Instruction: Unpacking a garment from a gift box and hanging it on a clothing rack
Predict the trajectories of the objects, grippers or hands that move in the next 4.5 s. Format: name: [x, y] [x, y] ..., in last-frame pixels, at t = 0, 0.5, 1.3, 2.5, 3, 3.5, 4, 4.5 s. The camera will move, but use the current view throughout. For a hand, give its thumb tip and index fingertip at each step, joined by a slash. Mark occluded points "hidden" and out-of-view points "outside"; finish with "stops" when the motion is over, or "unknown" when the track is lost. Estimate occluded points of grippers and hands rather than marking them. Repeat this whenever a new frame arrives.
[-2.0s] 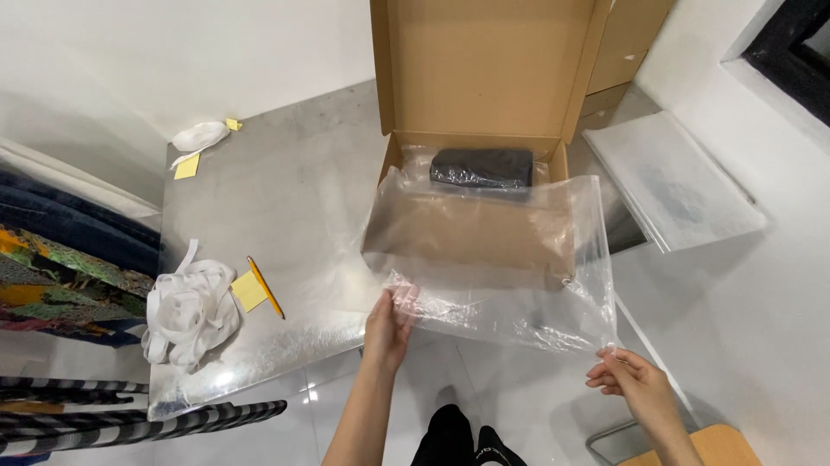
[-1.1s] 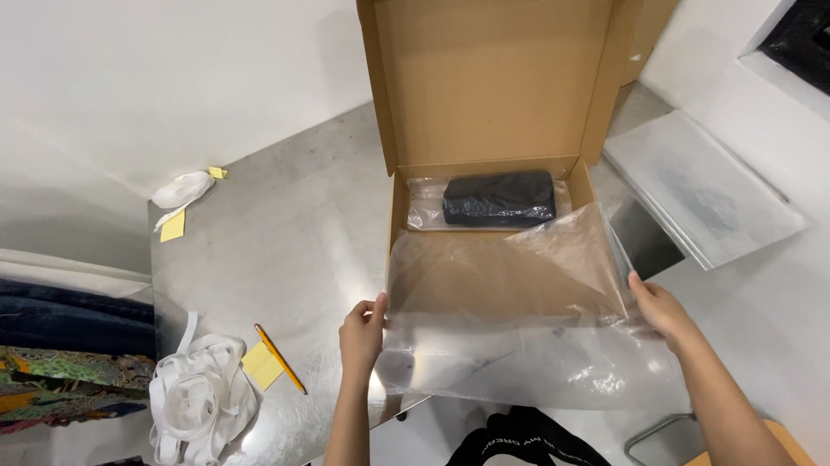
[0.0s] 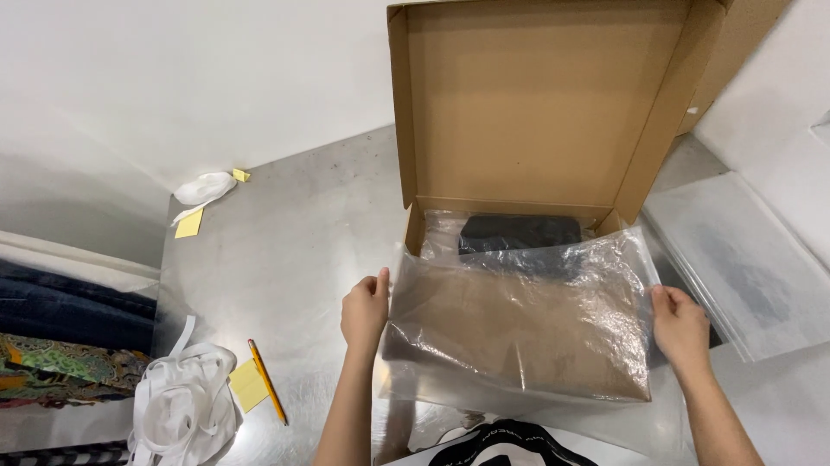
clear plastic zip bag: [519, 330] [518, 336] [514, 334] [513, 317] [506, 344] [549, 326] [528, 344] [549, 356]
left hand: [380, 269]/[389, 294] [379, 292]/[378, 314] [375, 254]/[377, 263] [369, 236]/[376, 244] [365, 271]/[368, 282] [412, 254]/[411, 253] [503, 263]/[493, 272] [502, 256]/[503, 259]
right hand: [658, 290]/[650, 292] [664, 296]/[660, 298] [654, 261]/[651, 264] [657, 223]/[650, 224] [645, 317]/[641, 322] [705, 309]/[701, 303] [681, 448]/[665, 439] [604, 452]/[592, 442]

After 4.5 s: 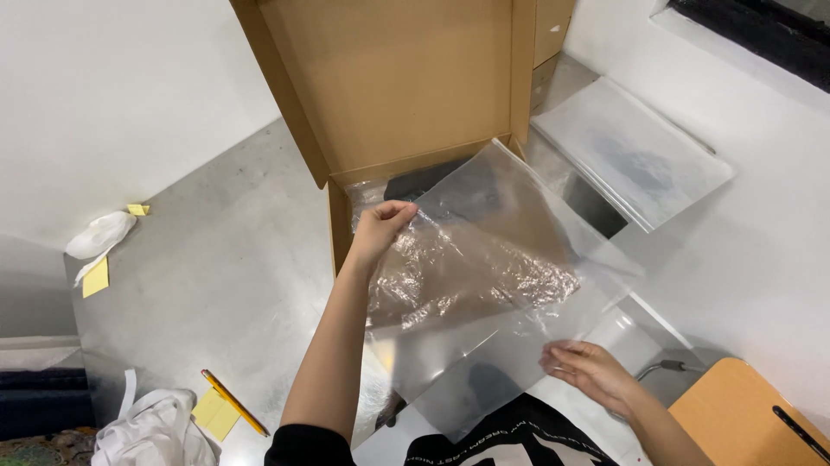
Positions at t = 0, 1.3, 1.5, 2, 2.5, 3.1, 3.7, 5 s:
clear plastic zip bag: [486, 285] [669, 207] [664, 196] [634, 155] [637, 156] [625, 147] stops
left hand: [416, 207]/[418, 210] [599, 153]/[580, 96] [595, 159]/[580, 130] [587, 139]/[577, 150] [576, 143]/[549, 134] [639, 159]/[631, 142] [618, 147]/[600, 126] [620, 100]/[611, 87]
right hand: [555, 351]/[545, 347] [782, 211]/[827, 176] [755, 206]/[792, 188] [710, 168]/[705, 164] [729, 178]/[758, 168] [629, 190]/[641, 160] [685, 177]/[685, 191] [617, 138]/[630, 115]

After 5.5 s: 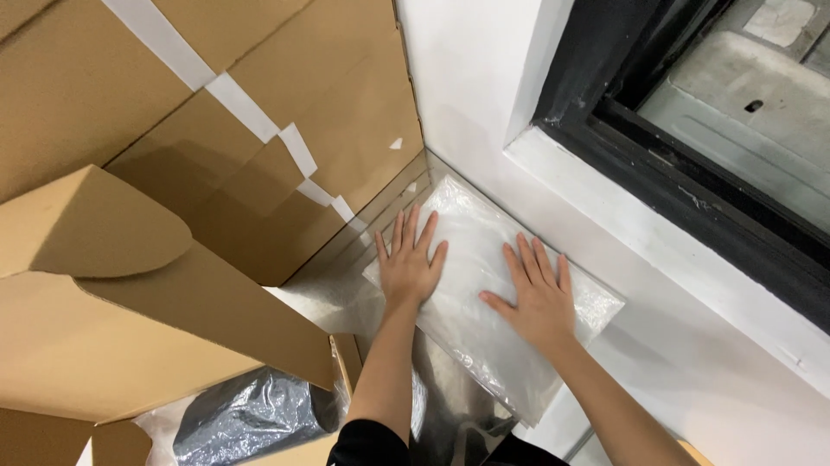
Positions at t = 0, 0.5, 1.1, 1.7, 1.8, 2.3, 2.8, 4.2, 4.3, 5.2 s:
clear plastic zip bag: [244, 419] [244, 419] [244, 419] [244, 419] [251, 430] [225, 459] outside outside outside outside
rolled black garment: [254, 418] [254, 418] [254, 418] [254, 418] [257, 427] [226, 455] outside outside stops
left hand: [445, 243]/[435, 214] [448, 244]/[436, 215] [444, 333]/[412, 305] outside outside outside outside outside outside outside
right hand: [482, 297]/[505, 248] [499, 399]/[529, 304] [504, 393]/[533, 314] [293, 461]/[328, 383] [303, 455]/[349, 368] outside/[304, 435] outside/[307, 455] outside outside outside

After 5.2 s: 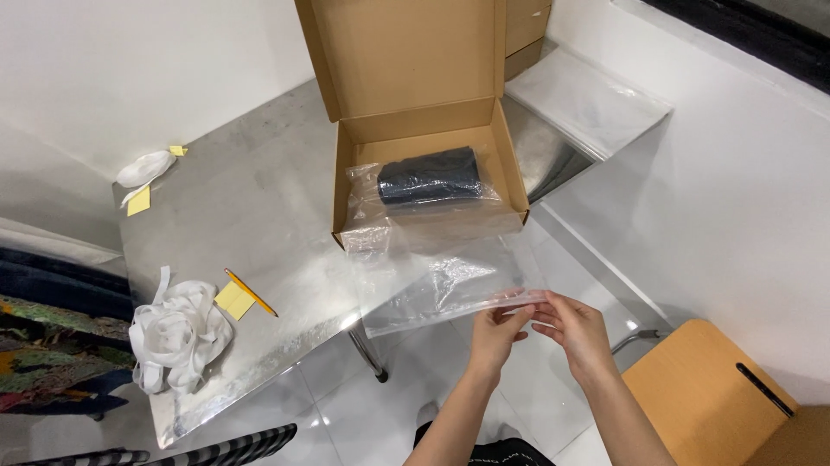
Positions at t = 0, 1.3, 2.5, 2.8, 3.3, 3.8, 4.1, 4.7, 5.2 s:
clear plastic zip bag: [441, 241] [436, 226] [435, 235] [448, 221] [461, 152] [450, 110] [411, 117] [354, 113] [346, 125]
rolled black garment: [429, 179] [429, 179] [429, 179] [432, 174] [411, 120] [410, 110] [417, 107] [518, 99] [519, 150]
left hand: [532, 305]/[523, 291] [383, 251]/[381, 252] [357, 185]/[367, 179] [359, 134]/[367, 140] [353, 76]/[355, 73] [334, 67]/[331, 69] [262, 98]/[264, 107] [244, 128]/[247, 139] [302, 96]/[306, 86]
right hand: [546, 292]/[534, 294] [541, 270]/[576, 249] [424, 200]/[443, 185] [434, 162]/[459, 183] [419, 101]/[420, 111] [424, 83]/[417, 83] [423, 80]/[420, 79] [515, 67]/[520, 69] [551, 127]/[551, 106]

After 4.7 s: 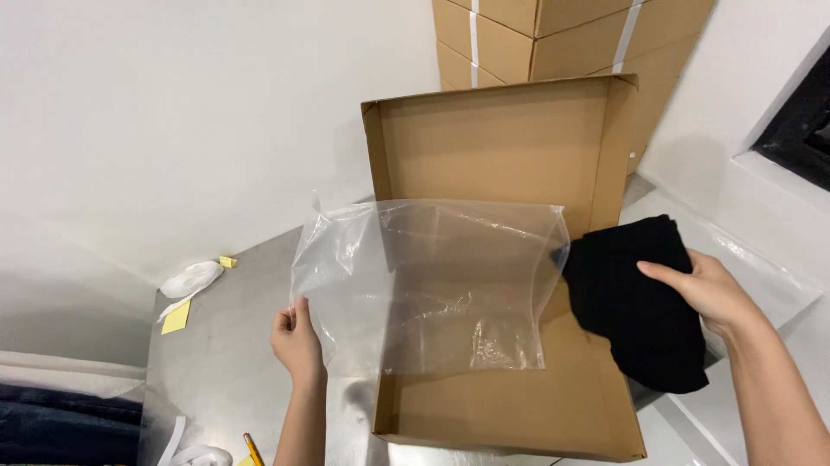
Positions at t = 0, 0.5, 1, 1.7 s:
rolled black garment: [638, 300] [652, 394] outside outside
left hand: [299, 301]/[300, 312] [378, 341]/[384, 329] outside outside
right hand: [639, 267]/[642, 264] [709, 382]/[707, 351] outside outside

